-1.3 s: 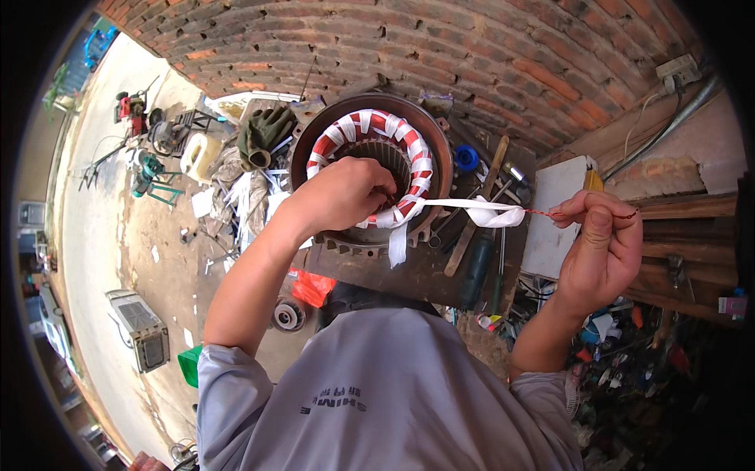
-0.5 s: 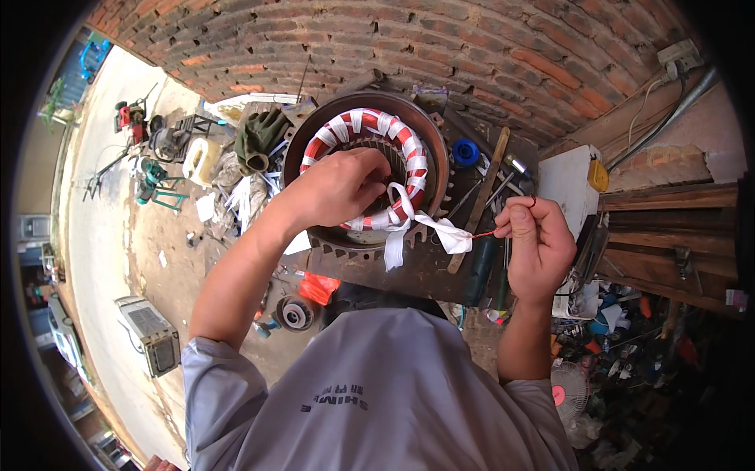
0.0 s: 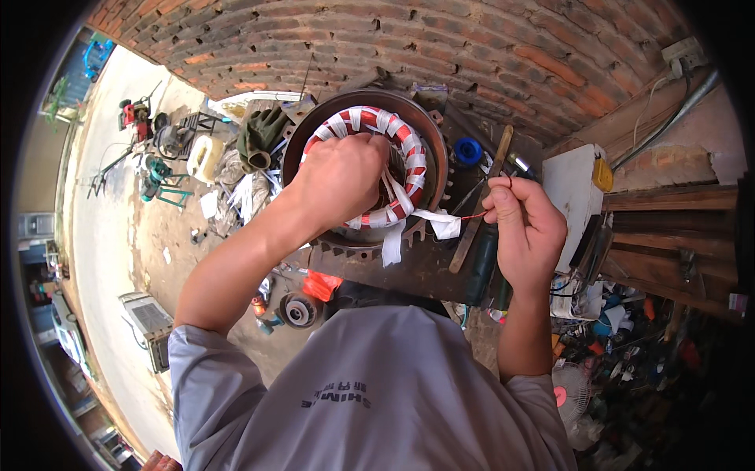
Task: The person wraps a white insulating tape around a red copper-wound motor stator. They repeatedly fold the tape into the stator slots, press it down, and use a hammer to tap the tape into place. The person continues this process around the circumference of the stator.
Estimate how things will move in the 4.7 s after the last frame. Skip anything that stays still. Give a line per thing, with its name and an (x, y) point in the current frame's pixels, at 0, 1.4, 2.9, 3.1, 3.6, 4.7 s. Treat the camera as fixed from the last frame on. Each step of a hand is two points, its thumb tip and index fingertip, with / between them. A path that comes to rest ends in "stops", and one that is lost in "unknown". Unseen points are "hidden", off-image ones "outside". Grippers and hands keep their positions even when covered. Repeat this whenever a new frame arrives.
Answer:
white insulating tape strip: (419, 213) (430, 212) (424, 181) (417, 179) (416, 176) (405, 176)
thin red copper threading wire: (475, 215) (480, 196) hidden hidden hidden hidden
left hand: (372, 181)/(374, 174) (392, 194)/(396, 188) (401, 195)/(398, 186) (402, 195)/(399, 187) (399, 189)/(401, 189) (386, 190)/(383, 186)
right hand: (494, 188)/(490, 184) (498, 156)/(495, 149) (411, 182)/(417, 179) (406, 183)/(410, 181) (415, 179)/(418, 171) (410, 171)/(407, 167)

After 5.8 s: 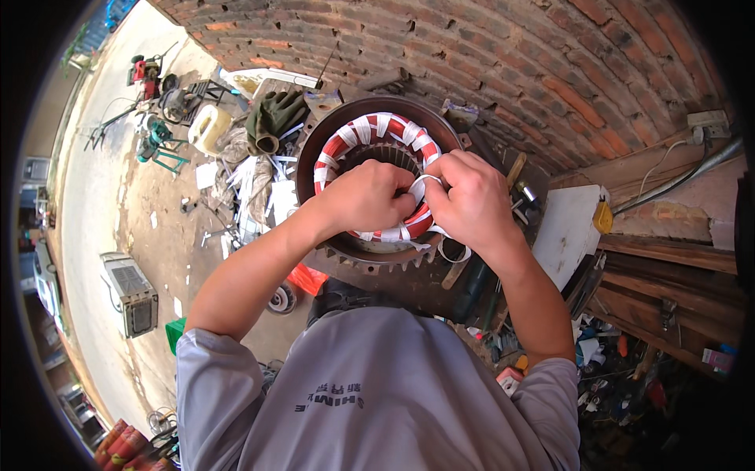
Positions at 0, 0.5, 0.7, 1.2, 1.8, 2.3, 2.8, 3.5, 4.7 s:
white insulating tape strip: (425, 186) (419, 189) (419, 189) (428, 211) (436, 233) (439, 231) (440, 231) (448, 241) (437, 237)
long flat wooden stick: (504, 194) (504, 194) (504, 194) (504, 194) (504, 194) (538, 214) (584, 219) (538, 180) (515, 155)
left hand: (408, 204)/(400, 200) (408, 210)/(407, 203) (401, 211)/(396, 208) (400, 212)/(402, 206) (405, 222)/(408, 217) (408, 209)/(402, 212) (415, 212)/(409, 215) (411, 227)/(406, 230) (401, 214)/(399, 218)
right hand: (433, 179)/(435, 176) (433, 179)/(430, 176) (430, 182)/(430, 178) (444, 211)/(440, 206) (523, 229)/(521, 233) (510, 236)/(506, 236) (606, 185)/(578, 230) (537, 142)/(543, 191) (505, 104)/(517, 146)

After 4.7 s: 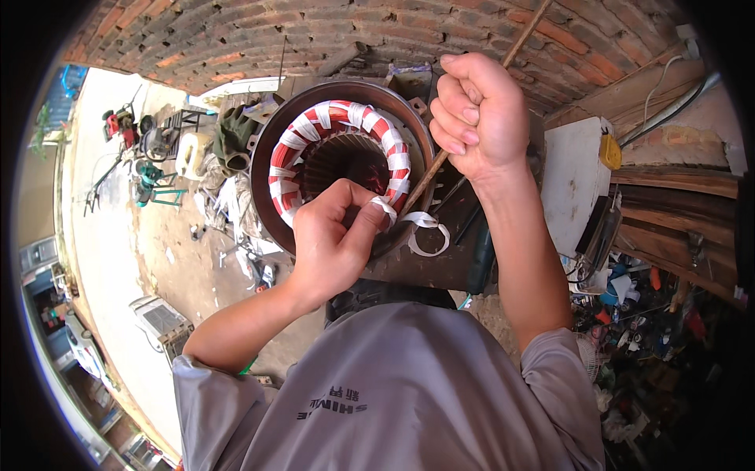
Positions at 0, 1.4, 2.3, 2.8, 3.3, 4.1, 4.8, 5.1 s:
white insulating tape strip: (419, 220) (411, 236) (409, 220) (422, 220) (425, 202) (425, 164) (447, 162) (449, 160)
thin red copper threading wire: hidden hidden hidden hidden hidden (513, 114) (525, 120) (529, 122)
long flat wooden stick: (474, 112) (475, 184) stops
left hand: (373, 205)/(373, 210) (408, 254)/(406, 237) (402, 214)/(362, 220) (395, 219)/(361, 220) (397, 222)/(361, 223) (405, 233)/(378, 226) (423, 264)/(399, 240) (423, 259)/(399, 235)
right hand: (449, 53)/(478, 99) (389, 218)/(408, 243) (415, 223)/(431, 236) (433, 236)/(442, 212) (445, 192)/(464, 211) (436, 80)/(471, 97) (486, 110)/(521, 113) (481, 68)/(519, 77)

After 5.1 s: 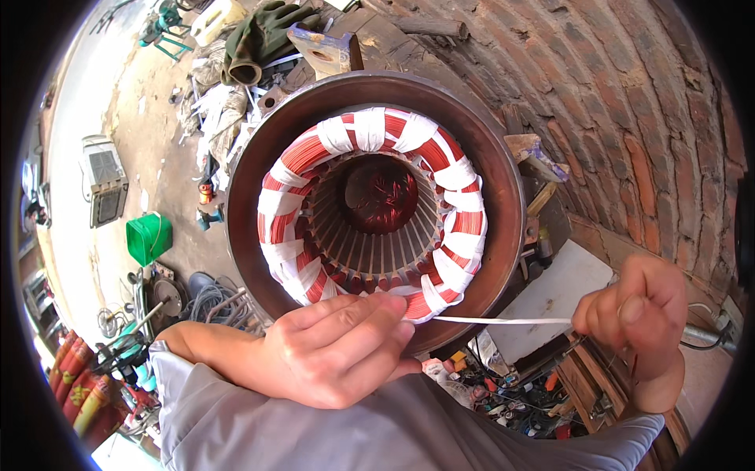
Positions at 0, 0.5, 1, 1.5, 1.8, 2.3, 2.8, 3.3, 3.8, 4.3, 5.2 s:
white insulating tape strip: (507, 321) (547, 294) (539, 297) (514, 271) (512, 277) (521, 280) (531, 290) (520, 285) (498, 294) (463, 321) (458, 326)
thin red copper threading wire: (596, 353) (595, 347) (540, 387) (519, 387) (516, 393) (476, 368) (443, 352) (441, 381) (442, 359) (419, 347) (410, 294)
left hand: (398, 353)/(392, 325) (394, 350)/(396, 322) (359, 323)/(364, 305) (325, 307)/(351, 298) (338, 312)/(343, 307) (291, 313)/(305, 315) (342, 331)/(343, 332) (316, 346)/(334, 349) (324, 367)/(332, 374) (326, 366)/(339, 362) (379, 241)/(378, 230)
right hand: (627, 299)/(631, 315) (643, 270)/(617, 295) (598, 347)/(577, 360) (568, 348)/(543, 363) (567, 362)/(541, 370) (534, 358)/(509, 353) (515, 350)/(493, 340) (521, 370)/(495, 361) (461, 346)/(459, 348) (423, 352)/(421, 344) (432, 334)/(425, 326)

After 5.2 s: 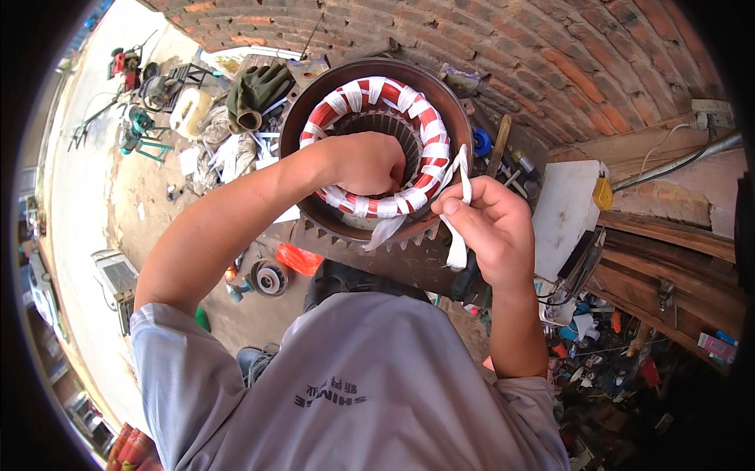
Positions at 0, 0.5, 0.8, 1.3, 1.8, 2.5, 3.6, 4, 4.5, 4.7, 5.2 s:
white insulating tape strip: (464, 188) (443, 195) (450, 185) (444, 186) (433, 202) (437, 203) (433, 202) (432, 193) (428, 187) (423, 192) (421, 194)
thin red copper threading wire: (427, 207) (390, 165) (398, 167) (404, 153) (436, 169) (432, 193) (426, 188) (431, 202) (446, 203) (451, 210) (445, 212)
left hand: (391, 191)/(388, 189) (382, 131)/(373, 127) (390, 111)/(391, 125) (397, 155)/(399, 154) (425, 180)/(440, 171) (427, 211)/(437, 191) (425, 200)/(436, 180) (422, 199)/(434, 181) (413, 184)/(424, 177) (407, 187)/(419, 178) (405, 186)/(419, 176)
right hand: (449, 203)/(442, 202) (444, 206)/(440, 179) (458, 194)/(459, 167) (451, 193)/(452, 169) (448, 206)/(454, 196) (444, 209)/(451, 198) (446, 209)/(444, 188) (454, 194)/(447, 191) (461, 216)/(472, 220) (472, 224)/(479, 229) (460, 220)/(471, 225)

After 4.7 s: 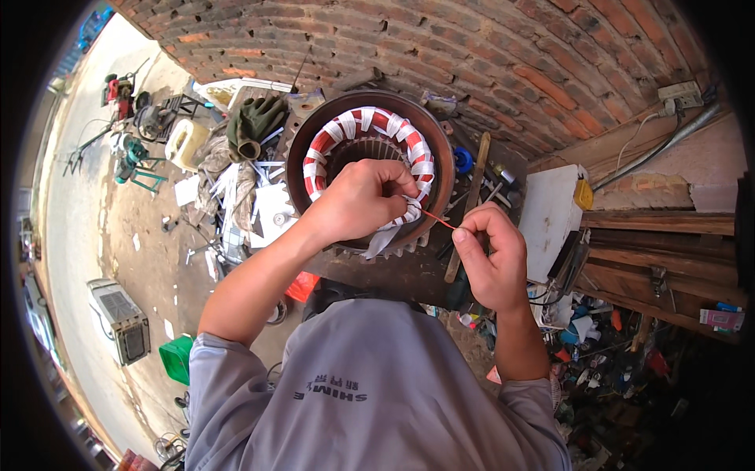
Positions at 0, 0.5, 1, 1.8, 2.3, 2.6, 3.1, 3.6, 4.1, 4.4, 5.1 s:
white insulating tape strip: (413, 207) (411, 209) (415, 218) (425, 221) (452, 225) (432, 225) (445, 219) (442, 231) (455, 242) (462, 226) (451, 227)
thin red copper threading wire: (439, 219) (433, 219) (460, 234) (415, 176) (413, 177) (425, 171) (452, 173) (438, 195) (519, 234) (656, 341) hidden
left hand: (398, 204)/(408, 195) (396, 202)/(408, 193) (410, 223)/(420, 205) (427, 198)/(414, 198) (427, 196)/(412, 197) (434, 196)/(418, 200) (419, 220)/(423, 207) (419, 221)/(420, 211) (422, 222)/(419, 219) (420, 216)/(416, 211) (405, 211)/(413, 196)
right hand: (458, 230)/(465, 233) (447, 224)/(456, 227) (486, 238)/(495, 251) (446, 219)/(444, 227) (454, 222)/(456, 237) (422, 224)/(433, 204) (445, 213)/(440, 211) (448, 195)/(435, 194) (513, 249)/(499, 258) (654, 329)/(644, 330) (445, 234)/(449, 214)

